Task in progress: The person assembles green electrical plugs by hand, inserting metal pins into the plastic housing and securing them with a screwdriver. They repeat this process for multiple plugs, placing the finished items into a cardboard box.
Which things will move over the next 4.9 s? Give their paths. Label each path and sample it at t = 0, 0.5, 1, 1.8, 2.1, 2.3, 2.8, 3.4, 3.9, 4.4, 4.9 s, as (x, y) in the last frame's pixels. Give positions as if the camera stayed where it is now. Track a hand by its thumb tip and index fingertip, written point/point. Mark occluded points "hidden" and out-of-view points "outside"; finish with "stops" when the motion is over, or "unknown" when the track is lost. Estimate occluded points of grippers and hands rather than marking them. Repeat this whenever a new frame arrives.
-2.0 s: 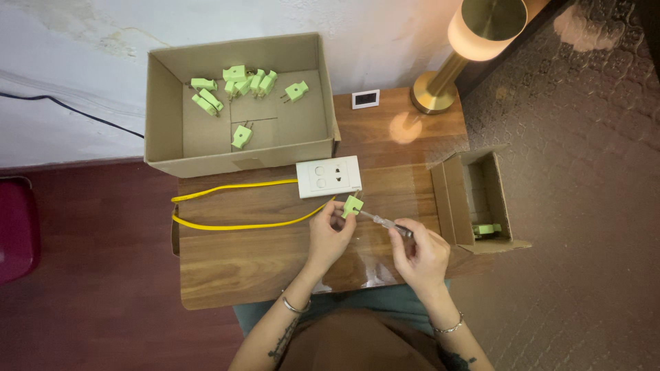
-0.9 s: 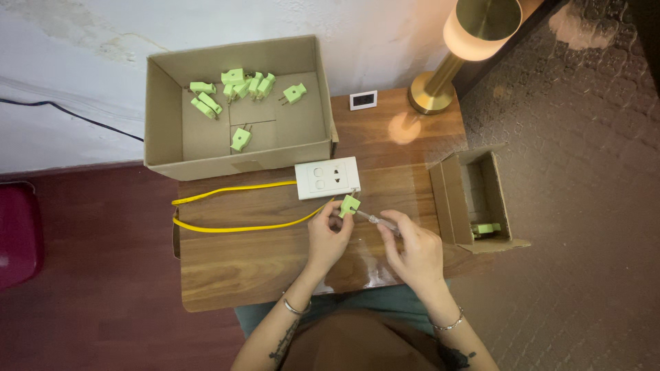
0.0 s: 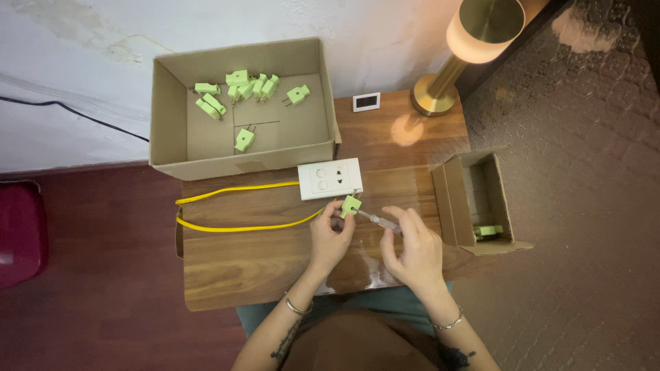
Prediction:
right hand: (386, 232)/(380, 212) (384, 229)/(379, 212) (384, 227)/(382, 212) (384, 227)/(387, 221) (379, 230)/(384, 220) (383, 233)/(383, 222) (382, 230)/(387, 225) (382, 230)/(380, 224) (382, 227)/(389, 227) (378, 233)/(379, 229) (377, 232)/(386, 226)

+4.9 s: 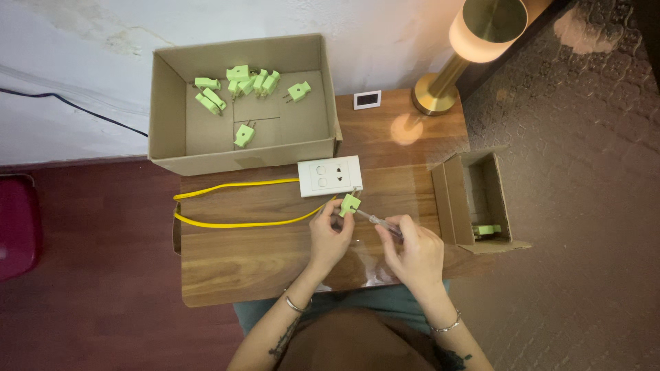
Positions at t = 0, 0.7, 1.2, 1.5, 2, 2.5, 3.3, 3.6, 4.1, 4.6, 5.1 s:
green two-pin plug: (350, 204) (349, 204) (350, 204) (350, 204) (349, 207) (348, 208) (348, 208) (350, 206) (349, 208) (353, 211) (418, 210)
clear-handled screwdriver: (378, 222) (378, 222) (379, 220) (379, 223) (378, 222) (377, 222) (378, 222) (380, 221) (401, 202) (384, 195) (383, 195)
left hand: (345, 213)/(343, 204) (345, 213)/(343, 202) (345, 212)/(345, 205) (347, 213)/(347, 204) (344, 214)/(344, 205) (343, 215)/(343, 207) (343, 216)/(342, 207) (346, 213)/(345, 207) (347, 213)/(345, 207) (351, 218)/(344, 209) (414, 218)/(413, 197)
right hand: (377, 230)/(386, 224) (376, 229)/(380, 226) (376, 228)/(386, 221) (379, 234)/(383, 226) (377, 232)/(381, 227) (374, 227)/(385, 228) (374, 224)/(388, 233) (378, 224)/(390, 232) (400, 209)/(404, 206) (379, 204)/(389, 197) (393, 201)/(396, 190)

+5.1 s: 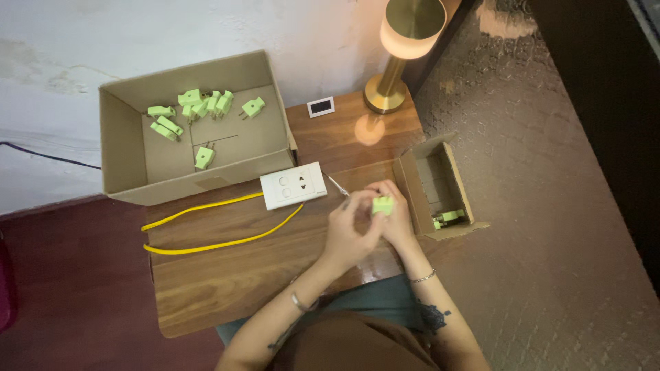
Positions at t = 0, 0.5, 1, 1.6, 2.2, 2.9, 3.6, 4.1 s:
green two-pin plug: (383, 206) hidden hidden hidden (437, 222) stops
green two-pin plug: (204, 158) (204, 158) (204, 158) (204, 158) (219, 147) (239, 132) (324, 219) (328, 222)
left hand: (378, 215)/(375, 194) (398, 205)/(387, 196) (440, 216)/(444, 217) (445, 216)/(445, 212) (207, 139)/(209, 138) (242, 142)/(231, 121) (325, 228)/(318, 213) (329, 231)/(323, 216)

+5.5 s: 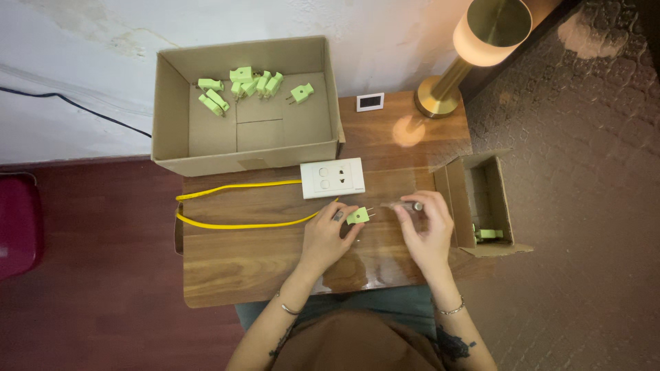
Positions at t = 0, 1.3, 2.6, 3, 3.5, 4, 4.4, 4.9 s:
clear-handled screwdriver: (402, 206) (366, 204) (370, 209) (368, 208) (367, 205) (368, 207) (368, 209) (365, 213)
right hand: (394, 205)/(401, 199) (353, 208)/(360, 197) (361, 212)/(359, 207) (378, 209)/(354, 202) (354, 211)/(362, 200) (369, 207)/(358, 207) (357, 217)/(357, 197) (353, 222)/(350, 197)

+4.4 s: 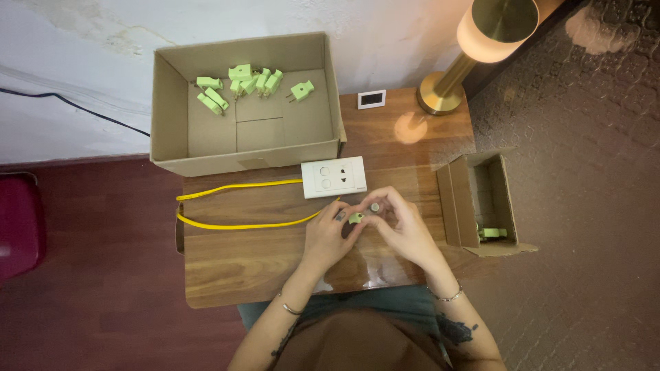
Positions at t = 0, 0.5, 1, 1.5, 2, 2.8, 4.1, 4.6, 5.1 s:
right hand: (360, 217)/(360, 197) (356, 222)/(353, 196) (368, 209)/(349, 199) (362, 213)/(359, 205) (357, 215)/(353, 204) (354, 220)/(356, 208) (355, 226)/(353, 198) (356, 222)/(356, 211) (351, 226)/(354, 207)

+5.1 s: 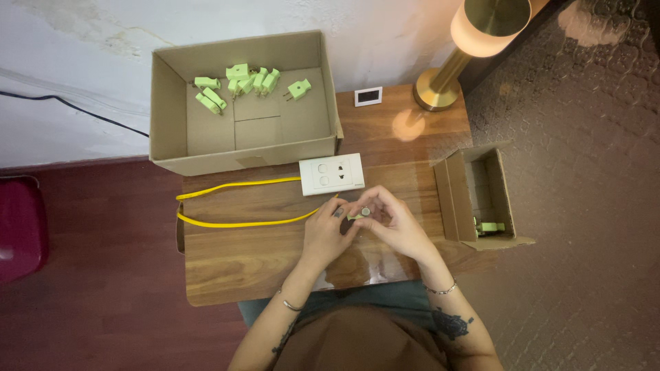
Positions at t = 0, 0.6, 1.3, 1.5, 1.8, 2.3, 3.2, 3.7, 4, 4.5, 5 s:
right hand: (349, 221)/(352, 202) (352, 220)/(348, 196) (359, 213)/(347, 195) (351, 220)/(355, 205) (359, 211)/(348, 204) (350, 218)/(354, 205) (363, 210)/(358, 204) (358, 213)/(363, 200) (369, 208)/(358, 196) (358, 212)/(357, 202) (355, 215)/(359, 203)

